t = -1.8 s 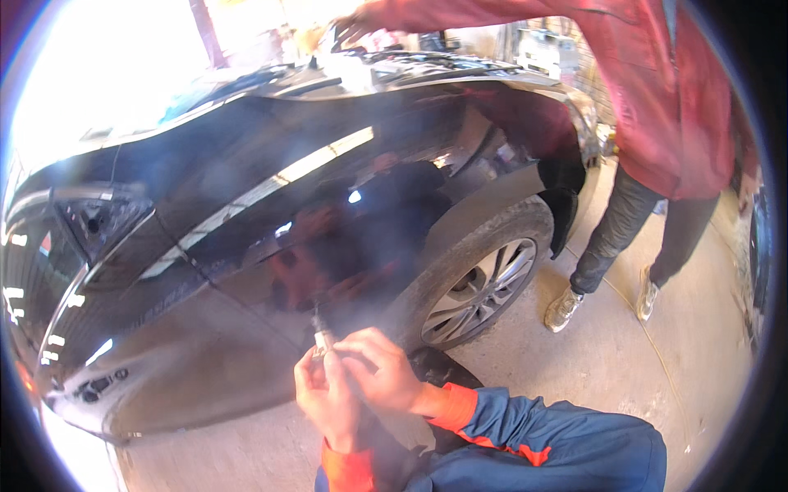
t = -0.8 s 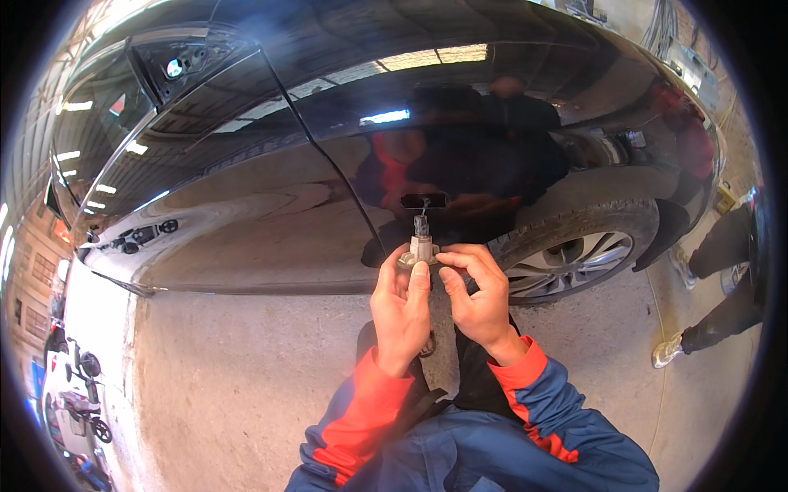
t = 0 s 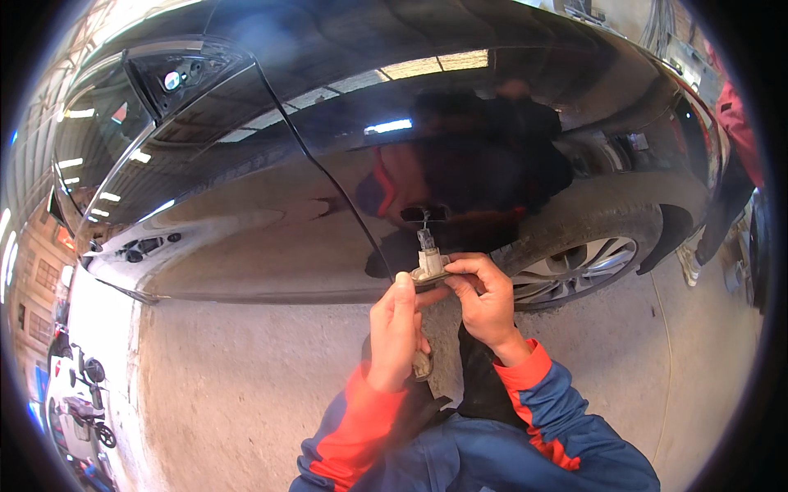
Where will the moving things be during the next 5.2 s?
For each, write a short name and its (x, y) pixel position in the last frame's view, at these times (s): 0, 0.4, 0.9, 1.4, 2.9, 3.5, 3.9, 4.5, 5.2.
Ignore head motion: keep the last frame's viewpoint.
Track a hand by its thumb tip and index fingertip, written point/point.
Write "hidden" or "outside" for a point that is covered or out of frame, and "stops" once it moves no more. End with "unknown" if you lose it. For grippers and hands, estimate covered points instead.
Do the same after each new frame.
oval side marker lamp without wire: (421, 365) (407, 364) (401, 356) (408, 354) (434, 349) (437, 344) (432, 347) (441, 344) (433, 351)
left hand: (407, 274)/(430, 278) (407, 276)/(417, 299) (412, 279)/(416, 298) (410, 275)/(413, 294) (395, 263)/(420, 296) (401, 265)/(419, 290) (393, 259)/(415, 293) (403, 263)/(416, 294) (403, 261)/(424, 292)

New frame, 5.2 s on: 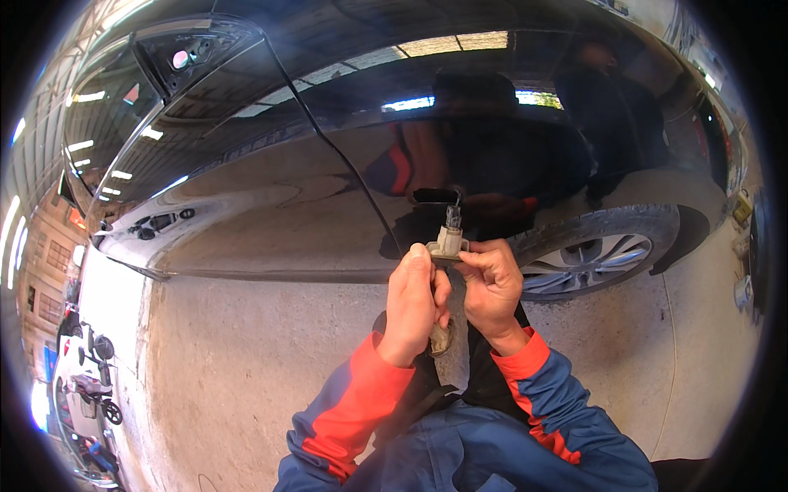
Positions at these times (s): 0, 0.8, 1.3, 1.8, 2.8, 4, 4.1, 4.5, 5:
oval side marker lamp with wired socket: (447, 247) (448, 242) (447, 237) (446, 227) (436, 219) (421, 245) (423, 242) (440, 227) (435, 219)
oval side marker lamp without wire: (440, 338) hidden hidden hidden (395, 297) (392, 320) (394, 320) (405, 312) (393, 295)
left hand: (414, 243)/(433, 276) (417, 252)/(411, 239) (421, 245)/(415, 244) (418, 240)/(411, 237) (410, 229)/(401, 225) (395, 250)/(383, 246) (397, 249)/(385, 246) (413, 237)/(401, 231) (407, 221)/(398, 220)
right hand: (457, 262)/(461, 258) (464, 256)/(466, 249) (465, 248)/(468, 240) (465, 237)/(469, 229) (453, 228)/(464, 223) (438, 246)/(447, 240) (439, 244)/(446, 236) (456, 235)/(464, 219) (454, 228)/(462, 215)

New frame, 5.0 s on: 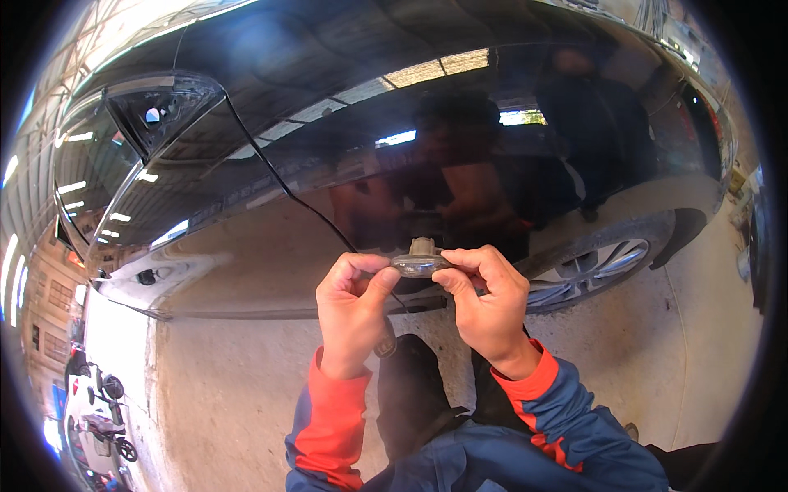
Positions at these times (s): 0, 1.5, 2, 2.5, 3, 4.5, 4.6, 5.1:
oval side marker lamp with wired socket: (420, 262) (410, 261) (405, 264) (408, 261) (416, 255) (421, 250) (422, 250) (433, 246)
left hand: (393, 266)/(384, 265) (379, 267)/(372, 265) (377, 261)/(363, 269) (374, 267)/(364, 272) (385, 258)/(372, 270) (390, 254)/(376, 267) (390, 255)/(376, 267) (401, 253)/(391, 272)
right hand: (440, 269)/(447, 255) (436, 273)/(438, 255) (423, 275)/(445, 270) (429, 270)/(444, 270) (436, 263)/(450, 266) (446, 249)/(468, 270) (448, 250)/(466, 269) (441, 263)/(471, 285)

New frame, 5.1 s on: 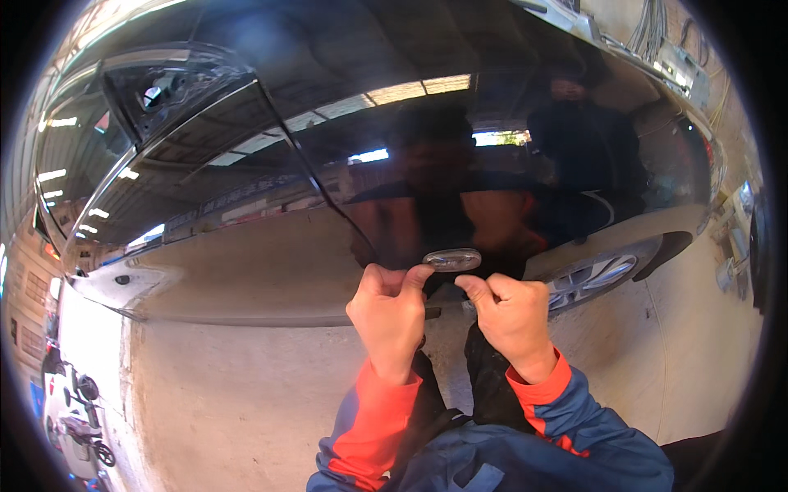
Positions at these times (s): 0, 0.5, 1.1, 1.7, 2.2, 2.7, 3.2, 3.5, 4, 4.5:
oval side marker lamp with wired socket: (452, 260) (456, 252) (469, 261) (468, 249) (449, 255) (449, 272) (455, 271) (447, 269) (432, 270) (429, 274)
oval side marker lamp without wire: hidden (437, 359) (446, 352) (448, 397) (439, 420) hidden hidden hidden hidden hidden
left hand: (418, 265)/(408, 284) (443, 272)/(459, 283) (449, 269)/(483, 306) (461, 330)/(482, 333) (446, 365)/(458, 367) (447, 364)/(455, 361) (438, 313)/(420, 279) (432, 289)/(418, 266) (414, 283)/(396, 281) (408, 290)/(395, 288)
right hand: (461, 276)/(488, 298) (449, 259)/(463, 266) (460, 268)/(473, 281) (464, 266)/(472, 259) (462, 260)/(442, 251) (454, 269)/(439, 261) (482, 273)/(485, 261) (476, 273)/(477, 264) (463, 273)/(472, 264) (457, 278)/(472, 271)

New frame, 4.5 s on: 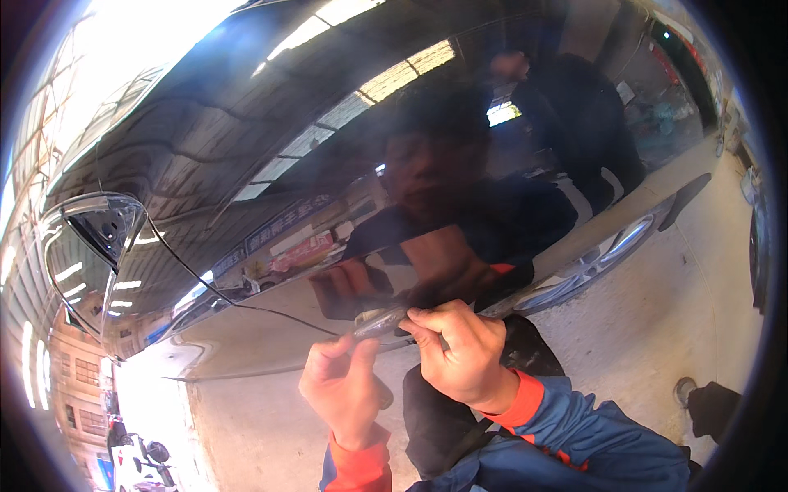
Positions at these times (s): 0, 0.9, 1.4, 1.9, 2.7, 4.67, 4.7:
oval side marker lamp with wired socket: (379, 323) (370, 325) (358, 331) (358, 340) stops
left hand: (367, 341)/(351, 343) (350, 338)/(337, 349) (339, 346)/(331, 347) (339, 348)/(325, 329) (345, 354)/(333, 341) (347, 360)/(327, 334) (344, 359)/(326, 335)
right hand: (410, 322)/(420, 315) (397, 328)/(395, 329) (385, 343)/(391, 329) (386, 355)/(400, 344) (396, 354)/(402, 351) (381, 361)/(390, 346) (380, 361)/(389, 346)

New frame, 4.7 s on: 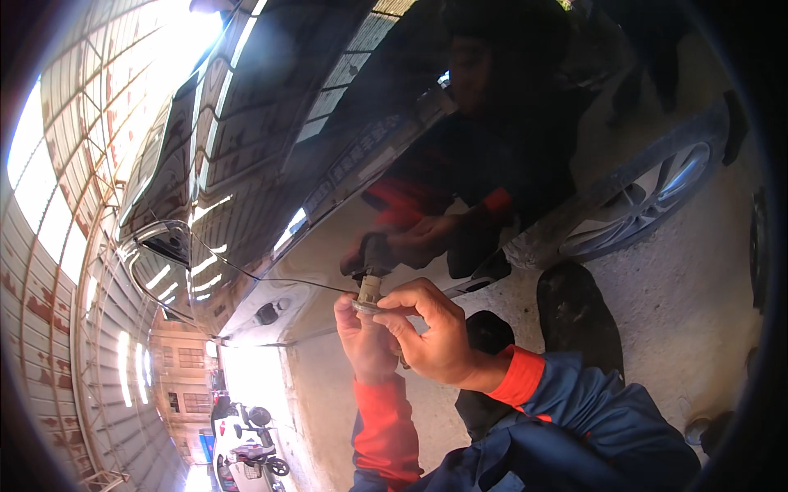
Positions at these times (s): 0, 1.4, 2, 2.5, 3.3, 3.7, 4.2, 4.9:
oval side marker lamp with wired socket: (368, 301) (363, 293) (364, 292) (369, 290) (407, 281) (414, 275) (401, 272) (384, 275)
left hand: (365, 314)/(351, 293) (354, 302)/(344, 293) (356, 301)/(346, 296) (366, 304)/(350, 297) (394, 293)/(383, 300) (400, 291)/(388, 297) (397, 290)/(388, 287) (385, 288)/(375, 294)
right hand: (380, 316)/(385, 303) (384, 298)/(395, 291) (384, 298)/(395, 289) (390, 296)/(399, 284) (428, 286)/(432, 278) (433, 285)/(442, 277) (431, 282)/(398, 275) (412, 278)/(375, 269)

